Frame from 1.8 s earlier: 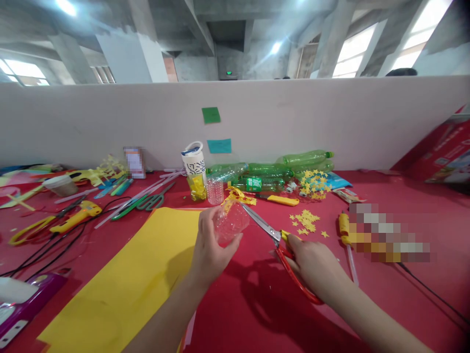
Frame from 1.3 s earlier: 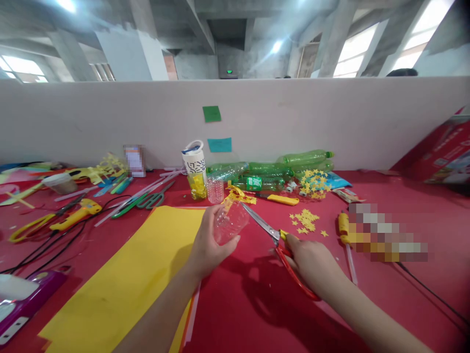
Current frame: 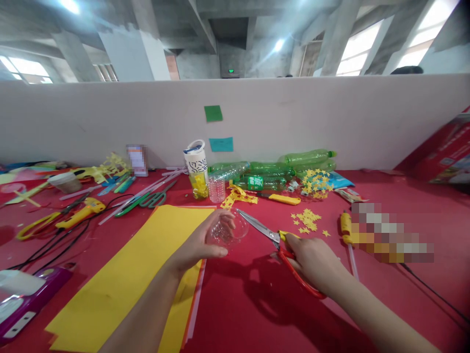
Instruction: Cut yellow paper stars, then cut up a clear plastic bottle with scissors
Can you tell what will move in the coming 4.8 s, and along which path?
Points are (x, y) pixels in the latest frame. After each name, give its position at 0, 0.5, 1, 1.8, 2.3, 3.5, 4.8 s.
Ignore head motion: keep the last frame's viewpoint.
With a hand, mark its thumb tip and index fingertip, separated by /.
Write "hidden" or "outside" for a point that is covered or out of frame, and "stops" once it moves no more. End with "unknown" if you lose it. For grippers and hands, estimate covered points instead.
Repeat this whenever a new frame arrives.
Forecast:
clear plastic bottle top section: (226, 231) (224, 240) (217, 242) (216, 254) (217, 261) (216, 263) (219, 268)
large red and yellow handled scissors: (280, 242) (280, 244) (278, 246) (277, 250) stops
left hand: (228, 250)/(231, 216) (214, 212)/(237, 227) (212, 210)/(232, 234) (219, 217)/(232, 259) (224, 223)/(234, 270) (226, 229)/(230, 278) (231, 244)/(231, 288)
right hand: (278, 250)/(292, 254) (276, 251)/(290, 256) (277, 255)/(290, 257) (279, 259)/(287, 256) (276, 263)/(286, 259) (277, 265)/(291, 260) (281, 260)/(288, 255)

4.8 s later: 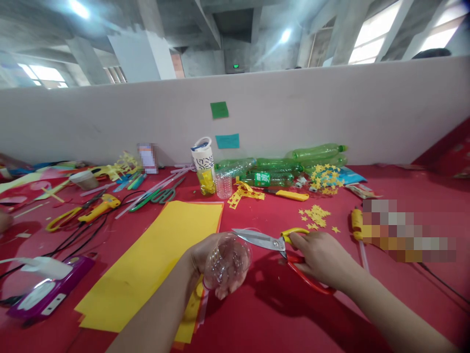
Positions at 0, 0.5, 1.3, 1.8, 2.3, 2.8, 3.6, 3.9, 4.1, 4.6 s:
clear plastic bottle top section: (228, 260) (226, 262) (245, 222) (243, 214) (224, 202) (260, 221) (265, 221) (251, 222) (242, 206) (232, 204)
large red and yellow handled scissors: (284, 246) (281, 248) (288, 231) (290, 230) (290, 230) (296, 223) (284, 206) (275, 214) (285, 207) (286, 221)
left hand: (239, 238)/(240, 279) (235, 229)/(239, 273) (239, 222)/(238, 200) (243, 222)/(232, 199) (219, 199)/(226, 202) (270, 236)/(257, 205) (246, 216)/(251, 207) (251, 215)/(255, 210) (236, 198)/(245, 198) (224, 196)/(232, 194)
right hand: (289, 255)/(296, 250) (278, 257)/(290, 261) (279, 242)/(294, 252) (280, 236)/(293, 252) (280, 238)/(290, 248) (285, 230)/(291, 243) (272, 212)/(284, 228) (267, 214)/(270, 228) (280, 210)/(280, 228) (276, 228)/(289, 240)

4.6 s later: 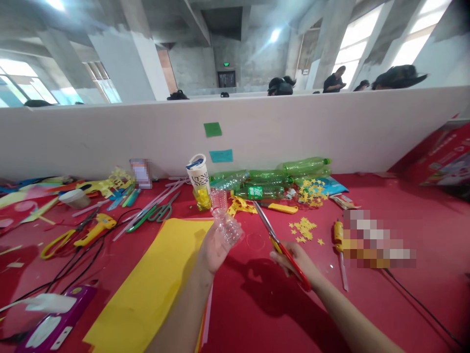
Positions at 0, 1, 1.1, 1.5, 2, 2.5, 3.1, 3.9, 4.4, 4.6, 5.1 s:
clear plastic bottle top section: (228, 227) (218, 225) (223, 226) (222, 226) (225, 228) (224, 228) (227, 229) (231, 233) (236, 235) (236, 235) (240, 238)
large red and yellow handled scissors: (278, 243) (263, 269) (261, 269) (258, 272) (257, 276) (255, 277) (256, 275) (257, 270) (258, 266) stops
left hand: (221, 221)/(229, 217) (208, 220)/(215, 212) (214, 220)/(221, 213) (212, 222)/(217, 210) (214, 225)/(219, 211) (214, 225)/(219, 213) (218, 226)/(224, 215) (223, 228)/(225, 215) (228, 230)/(227, 215) (229, 230)/(229, 216) (233, 232)/(233, 218)
right hand: (269, 251)/(280, 260) (259, 282)/(271, 297) (256, 283)/(269, 294) (254, 280)/(262, 299) (248, 285)/(263, 299) (247, 284)/(263, 300) (246, 284)/(263, 299) (253, 271)/(263, 295) (252, 267)/(260, 292) stops

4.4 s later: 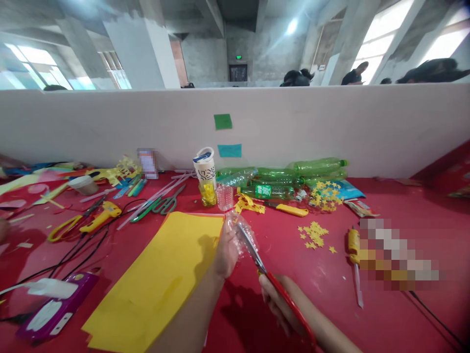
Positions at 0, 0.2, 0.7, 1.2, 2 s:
clear plastic bottle top section: (242, 235) (242, 235) (246, 238) (246, 239) (229, 227)
left hand: (234, 229)/(233, 213) (235, 229)/(235, 214) (239, 232)/(240, 217) (244, 235)/(239, 215) (221, 219)/(229, 212)
right hand: (259, 273)/(266, 299) (254, 274)/(267, 300) (255, 272)/(265, 296) (259, 268)/(269, 295) (268, 281)/(275, 306)

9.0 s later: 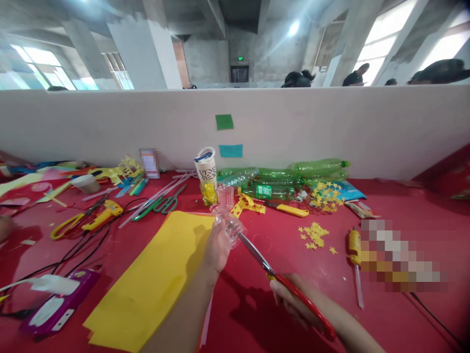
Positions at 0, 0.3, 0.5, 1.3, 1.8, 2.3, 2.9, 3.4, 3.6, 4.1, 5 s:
clear plastic bottle top section: (229, 225) (227, 225) (230, 226) (233, 227) (231, 226) (234, 228) (240, 232) (243, 235) (244, 235) (245, 237) (247, 239)
left hand: (225, 220)/(227, 214) (223, 221)/(224, 214) (226, 222)/(227, 215) (229, 223)/(228, 214) (227, 222)/(222, 210) (231, 225)/(225, 210) (236, 228)/(226, 209) (237, 229)/(228, 211) (237, 229)/(228, 211) (240, 232)/(229, 213) (245, 235)/(235, 215)
right hand: (269, 280)/(281, 304) (269, 281)/(281, 303) (266, 281)/(279, 302) (264, 281)/(277, 302) (263, 282)/(282, 302) (261, 279)/(277, 301) (260, 278)/(277, 300) (263, 274)/(275, 298) (260, 276)/(277, 298) (263, 270)/(276, 296) (264, 269)/(278, 296)

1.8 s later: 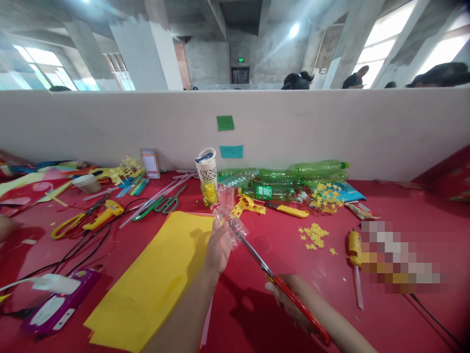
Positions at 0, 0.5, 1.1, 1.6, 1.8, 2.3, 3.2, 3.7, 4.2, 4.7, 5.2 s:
clear plastic bottle top section: (231, 227) (235, 228) (240, 232) (244, 235) (244, 235) (246, 238) (247, 239) (248, 239) (228, 227) (227, 226) (231, 227)
left hand: (227, 222)/(222, 211) (232, 225)/(226, 210) (237, 228)/(227, 209) (237, 229)/(228, 211) (237, 229)/(228, 211) (241, 232)/(229, 214) (245, 236)/(235, 216) (246, 237)/(236, 217) (219, 218)/(224, 210) (223, 220)/(224, 214) (226, 222)/(227, 215)
right hand: (263, 282)/(282, 302) (261, 279)/(277, 301) (260, 278)/(277, 300) (263, 274)/(275, 298) (260, 276)/(277, 298) (264, 270)/(276, 296) (264, 269)/(277, 296) (263, 270)/(278, 294) (268, 284)/(287, 296) (267, 289)/(284, 302) (265, 282)/(279, 301)

